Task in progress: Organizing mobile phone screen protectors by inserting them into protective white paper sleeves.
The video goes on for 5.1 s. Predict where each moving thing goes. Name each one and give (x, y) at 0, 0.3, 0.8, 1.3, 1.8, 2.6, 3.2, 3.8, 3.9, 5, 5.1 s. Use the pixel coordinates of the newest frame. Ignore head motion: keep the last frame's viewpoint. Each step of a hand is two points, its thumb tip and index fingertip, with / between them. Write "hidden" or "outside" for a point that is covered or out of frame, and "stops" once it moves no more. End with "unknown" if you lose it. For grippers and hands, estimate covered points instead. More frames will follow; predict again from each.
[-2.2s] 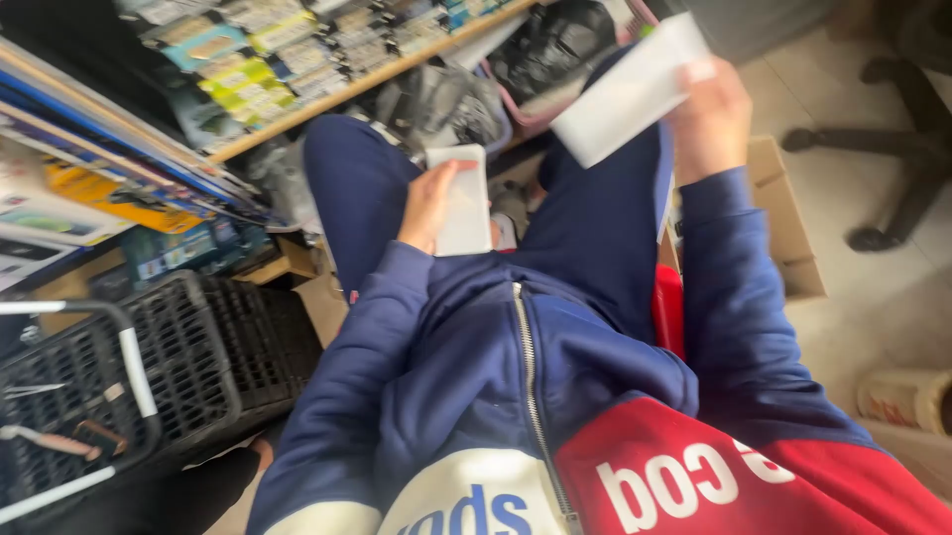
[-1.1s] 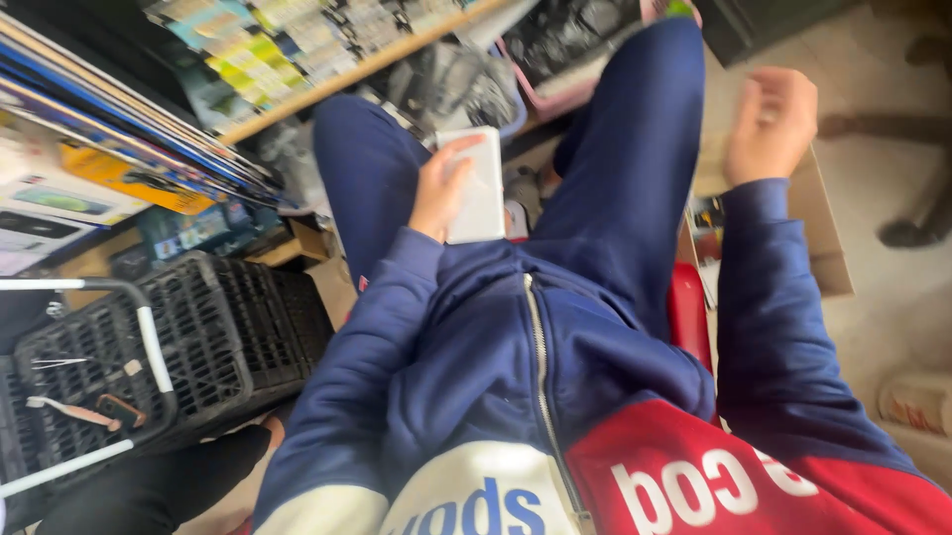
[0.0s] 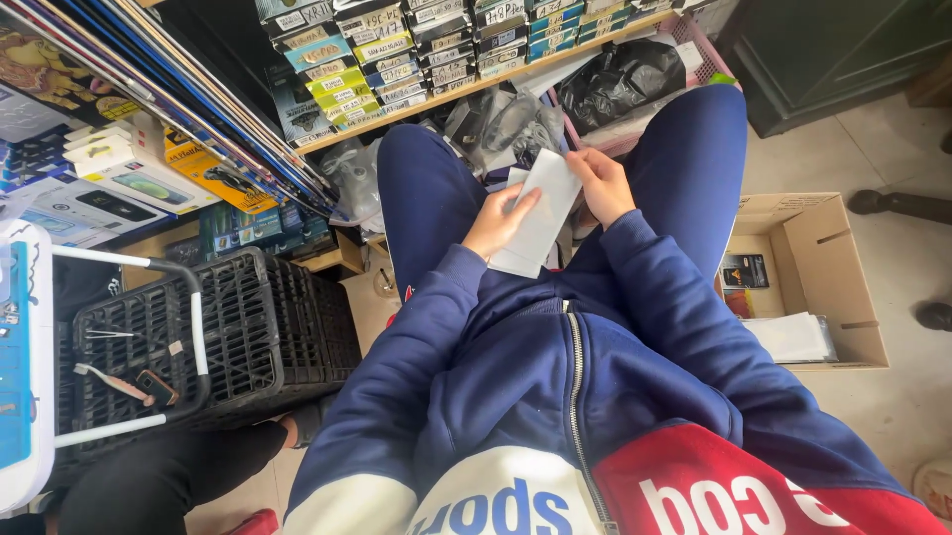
white paper sleeve: (540, 210) (543, 208) (537, 212) (541, 213) (545, 205) (529, 194) (527, 196) (517, 187) stops
black screen protector with gold print: hidden hidden (564, 169) (572, 158) (579, 147) (610, 128) (565, 152) (563, 145) (564, 144) (549, 150) (548, 150)
left hand: (546, 191)/(552, 188) (545, 191)/(551, 190) (547, 191)/(552, 194) (554, 193)/(556, 198) (550, 189)/(552, 196) (531, 177)/(535, 189) (532, 178)/(534, 195) (525, 178)/(528, 192) (528, 176)/(532, 190) (533, 168)/(535, 190) (530, 168)/(533, 189)
right hand: (571, 154)/(566, 164) (580, 149)/(567, 160) (553, 177)/(563, 159) (562, 165)/(562, 169) (587, 140)/(582, 151) (630, 124)/(621, 129) (558, 156)/(553, 139) (534, 185)/(522, 161) (535, 185)/(521, 164) (575, 147)/(589, 108) (572, 150)/(583, 109)

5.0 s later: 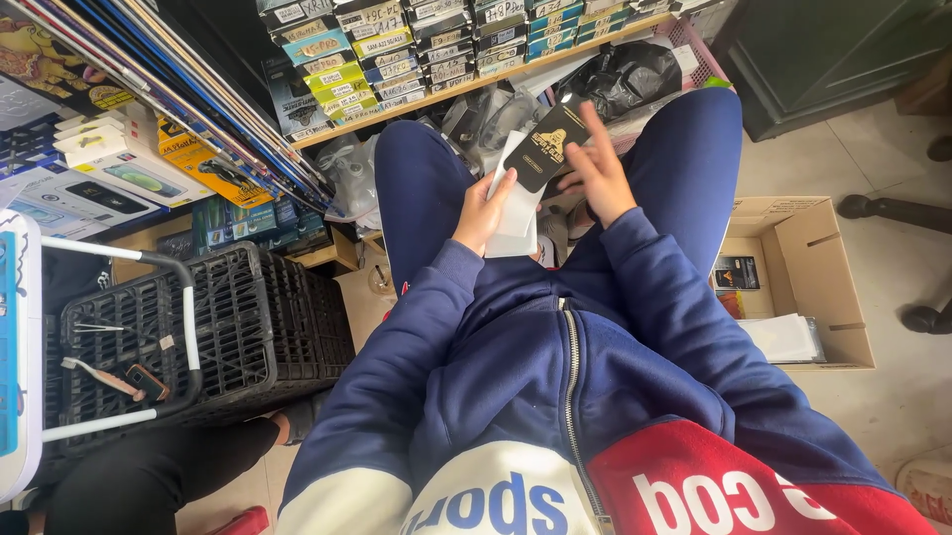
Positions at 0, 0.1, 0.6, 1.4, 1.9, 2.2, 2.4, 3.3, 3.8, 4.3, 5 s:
black screen protector with gold print: (546, 147) (545, 147) (537, 132) (542, 136) (560, 147) (562, 158) (563, 147) (556, 148) (553, 147) (544, 142) (537, 133)
left hand: (530, 165)/(532, 186) (527, 164)/(530, 186) (514, 156)/(519, 180) (513, 166)/(518, 182) (528, 174)/(528, 192) (542, 175)/(540, 199) (526, 177)/(527, 194) (528, 169)/(531, 188) (531, 167)/(531, 191) (521, 162)/(523, 186) (505, 167)/(509, 186)
right hand: (572, 145)/(586, 106) (568, 148)/(580, 107) (540, 169)/(529, 142) (534, 185)/(517, 170) (524, 190)/(511, 160) (571, 147)/(585, 109) (530, 185)/(522, 155) (571, 148)/(592, 104) (572, 147)/(592, 107) (566, 148)/(581, 109) (531, 187)/(513, 177)

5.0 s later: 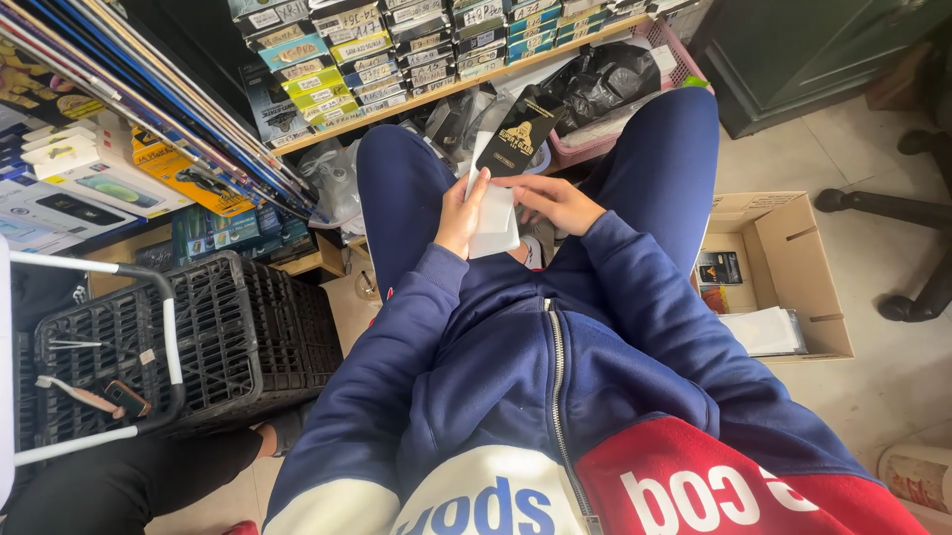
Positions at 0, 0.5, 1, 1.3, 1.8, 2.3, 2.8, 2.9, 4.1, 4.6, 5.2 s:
black screen protector with gold print: (519, 135) (537, 148) (545, 152) (543, 150) (541, 149) (536, 148) (520, 134) (517, 133) (546, 150) (532, 144) (518, 134)
left hand: (488, 169)/(493, 189) (506, 172)/(506, 196) (519, 178)/(522, 195) (518, 174)/(522, 190) (516, 174)/(519, 195) (509, 169)/(510, 192) (490, 169)/(494, 189) (498, 161)/(502, 185) (512, 177)/(515, 192) (502, 173)/(503, 192) (487, 167)/(493, 186)
right hand: (514, 189)/(497, 179) (520, 175)/(513, 144) (530, 164)/(529, 130) (540, 153)/(538, 119) (541, 153)/(541, 120) (546, 150)/(546, 118) (521, 183)/(504, 183) (531, 165)/(518, 156) (519, 175)/(509, 152) (516, 185)/(502, 168) (514, 188)/(495, 178)

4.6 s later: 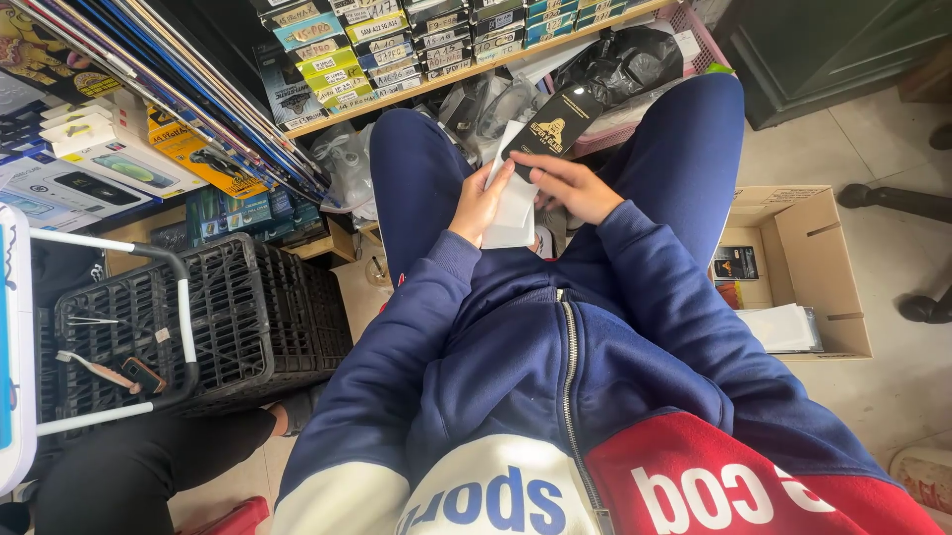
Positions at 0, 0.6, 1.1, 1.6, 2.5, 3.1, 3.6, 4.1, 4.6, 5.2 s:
white paper sleeve: (510, 175) (498, 172) (516, 181) (517, 181) (521, 188) (521, 186) (525, 200) (528, 214) stops
black screen protector with gold print: (549, 131) (534, 121) (552, 139) (552, 138) (563, 144) (565, 140) (569, 138) (566, 147) (580, 128) (562, 147)
left hand: (516, 161)/(518, 180) (502, 154)/(507, 174) (518, 164)/(531, 166) (529, 158)/(530, 180) (542, 166)/(543, 185) (538, 164)/(540, 180) (529, 161)/(539, 171) (524, 169)/(531, 173) (528, 173)/(533, 178) (542, 177)/(545, 180)
right hand: (531, 173)/(517, 156) (529, 176)/(510, 166) (572, 133)/(597, 89) (582, 126)/(597, 91) (608, 121)/(602, 118) (596, 122)/(582, 133) (578, 126)/(574, 133) (580, 131)/(577, 145) (598, 119)/(589, 126) (570, 134)/(587, 103)

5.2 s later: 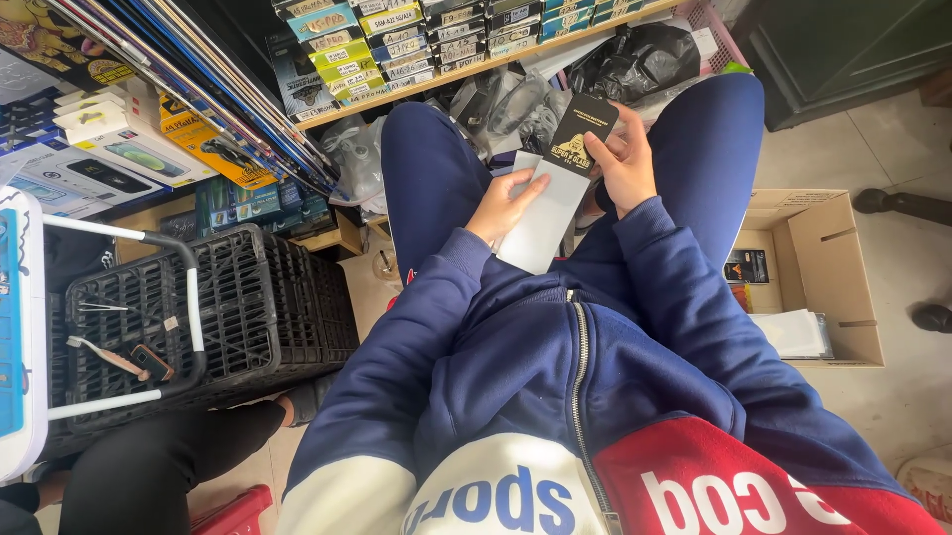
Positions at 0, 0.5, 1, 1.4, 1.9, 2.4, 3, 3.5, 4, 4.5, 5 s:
stack of white paper sleeves: (516, 205) (513, 204) (521, 201) (523, 201) (520, 201) (523, 197) (514, 201) (519, 211) (520, 221) stops
white paper sleeve: (541, 217) (535, 210) (600, 153) (846, 223) (766, 340) (797, 335) stops
black screen protector with gold print: (576, 146) (554, 150) hidden hidden hidden hidden hidden hidden hidden hidden hidden
black screen protector with gold print: hidden hidden hidden hidden hidden hidden hidden hidden (591, 142) (609, 127) (584, 145)
left hand: (555, 176)/(558, 179) (547, 166)/(547, 168) (526, 167)/(538, 166) (537, 180)/(545, 172) (531, 178)/(543, 172) (527, 174)/(542, 161) (544, 169)/(530, 135) (554, 171)/(556, 172) (548, 174)/(554, 179) stops
right hand: (585, 133)/(603, 102) (560, 161)/(562, 142) (617, 129)/(627, 113) (906, 223)/(899, 220) (823, 348)/(819, 337) (720, 95)/(714, 93) (576, 151)/(576, 134) (580, 145)/(576, 159) (611, 122)/(603, 132) (645, 114)/(630, 123) (614, 116)/(611, 115)

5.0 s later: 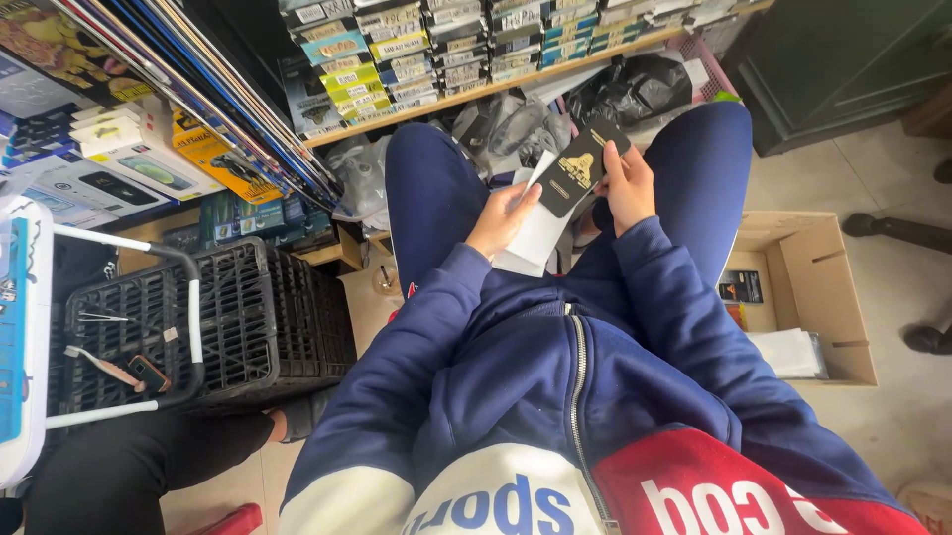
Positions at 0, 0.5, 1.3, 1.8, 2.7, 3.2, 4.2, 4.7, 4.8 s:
white paper sleeve: (538, 217) (530, 201) (525, 196) (522, 196) (526, 201) (530, 207) (528, 202) (521, 194) (514, 191)
black screen protector with gold print: (580, 168) (572, 155) (566, 155) (560, 154) (561, 159) (567, 163) (566, 162) (556, 155) (549, 149)
left hand: (544, 189)/(552, 194) (532, 180)/(538, 177) (528, 172)/(534, 169) (517, 173)/(526, 172) (523, 172)/(532, 174) (534, 175)/(544, 177) (526, 179)/(541, 177) (523, 169)/(534, 170) (512, 176)/(525, 181)
right hand: (609, 141)/(606, 140) (541, 189)/(529, 170) (564, 169)/(566, 135) (548, 183)/(543, 155) (587, 152)/(601, 118) (584, 154)/(600, 116) (575, 158)/(597, 115) (557, 172)/(558, 143) (536, 208)/(522, 185)

